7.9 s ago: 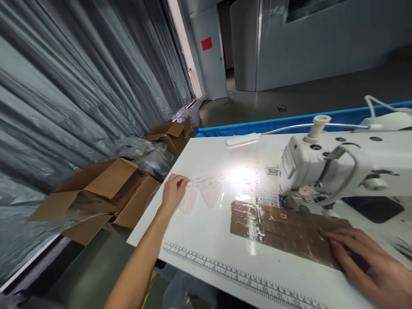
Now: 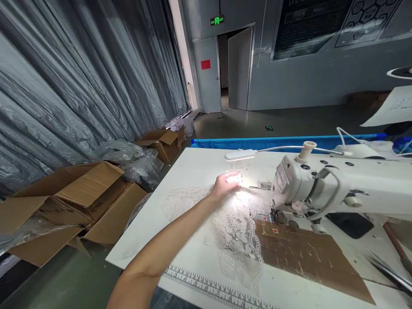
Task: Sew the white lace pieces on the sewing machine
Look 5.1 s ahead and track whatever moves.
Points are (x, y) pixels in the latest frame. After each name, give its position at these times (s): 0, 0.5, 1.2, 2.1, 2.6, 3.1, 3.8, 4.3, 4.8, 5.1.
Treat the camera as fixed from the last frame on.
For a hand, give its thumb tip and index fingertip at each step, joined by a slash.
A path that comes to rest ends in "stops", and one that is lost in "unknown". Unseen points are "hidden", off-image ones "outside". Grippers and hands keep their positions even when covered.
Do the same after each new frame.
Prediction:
red-handled scissors: (400, 282) (352, 271) (295, 258) (294, 265) (349, 276) outside stops
white scalloped lace piece: (239, 236) (239, 236) (239, 236) (239, 236) (239, 236) (248, 242) hidden hidden (297, 285) (287, 248)
white scalloped lace piece: hidden hidden hidden hidden hidden hidden (212, 234) (195, 197) (189, 201) (189, 201)
sheer white lace piece: (248, 199) (252, 204) (246, 204) (244, 202) (255, 193) (259, 194) stops
left hand: (244, 186)/(241, 175) (253, 195)/(249, 184) (259, 209)/(251, 195) (255, 205)/(249, 193) (251, 181)/(253, 176) (247, 222)/(242, 220) (229, 240)/(226, 236) (187, 191)/(186, 184) (265, 260)/(274, 235) (256, 227)/(254, 214)

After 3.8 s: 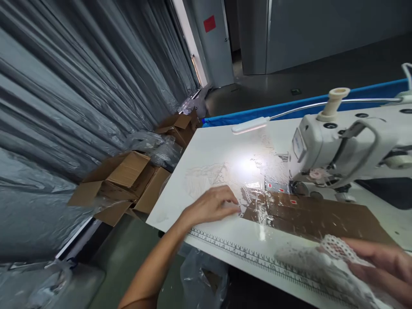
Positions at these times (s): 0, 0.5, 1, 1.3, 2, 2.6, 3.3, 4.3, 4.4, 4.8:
white scalloped lace piece: hidden hidden (305, 249) (300, 216) (300, 215) (268, 212) (275, 208) (272, 203) stops
white scalloped lace piece: (225, 204) (208, 173) (203, 178) stops
left hand: (240, 209)/(238, 206) (198, 169)/(198, 163) (276, 226)/(288, 205) (269, 198)/(268, 186) (259, 193)/(264, 189) (263, 205)/(260, 186) (267, 201)/(261, 181) (283, 181)/(290, 174) (286, 182)/(295, 180) (284, 187)/(301, 184)

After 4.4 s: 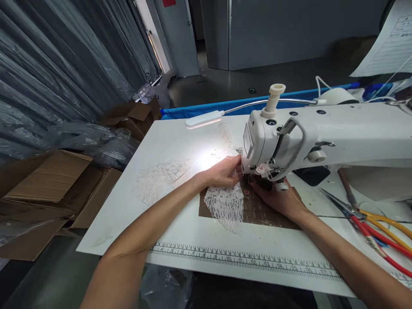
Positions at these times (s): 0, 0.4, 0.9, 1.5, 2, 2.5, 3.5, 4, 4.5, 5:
left hand: (240, 176)/(248, 173) (239, 181)/(252, 177) (239, 180)/(251, 178) (240, 180)/(252, 178) (240, 180)/(252, 177) (241, 180)/(252, 175) (230, 233)/(231, 226) (233, 226)/(231, 224) (231, 224)/(231, 224) (235, 235)/(233, 233)
right hand: (253, 184)/(255, 181) (253, 183)/(257, 182) (253, 186)/(255, 183) (254, 182)/(259, 184) (254, 183)/(258, 183) (253, 184)/(257, 180) (255, 199)/(245, 192) (252, 206)/(240, 194) (250, 207)/(238, 194) (253, 202)/(239, 190)

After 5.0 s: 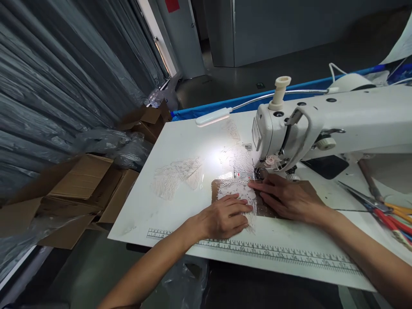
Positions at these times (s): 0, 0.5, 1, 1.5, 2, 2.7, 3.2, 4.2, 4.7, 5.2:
white scalloped lace piece: (238, 192) (237, 192) (236, 191) (238, 190) (236, 191) (239, 202) (235, 201) (238, 200) (238, 205) (238, 207)
left hand: (247, 227)/(245, 224) (243, 221)/(243, 221) (243, 217)/(246, 216) (244, 217)/(247, 216) (245, 219)/(244, 218) (237, 194)/(238, 188) (230, 177)/(226, 181) (236, 177)/(234, 179) (243, 183)/(237, 186) (243, 189)/(242, 174)
right hand: (264, 196)/(249, 185) (263, 193)/(250, 182) (266, 197)/(250, 185) (267, 197)/(250, 187) (265, 208)/(247, 201) (266, 207)/(248, 203) (266, 207)/(248, 202) (267, 206)/(250, 201) (267, 203)/(249, 194) (245, 185)/(245, 185)

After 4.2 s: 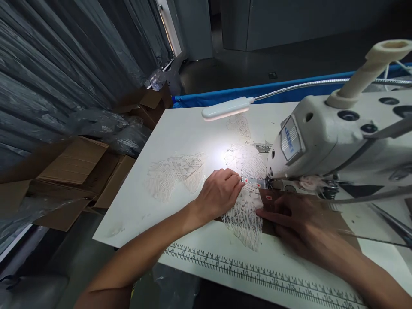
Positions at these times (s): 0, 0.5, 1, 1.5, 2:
white scalloped lace piece: (245, 213) (245, 219) (245, 224) stops
left hand: (245, 186)/(242, 186) (253, 194)/(244, 195) (253, 203)/(254, 184) (254, 200)/(252, 178) (254, 201)/(253, 178)
right hand: (279, 223)/(258, 215) (281, 222)/(260, 208) (256, 198)/(255, 195) (257, 199)/(255, 191) (257, 195)/(258, 181)

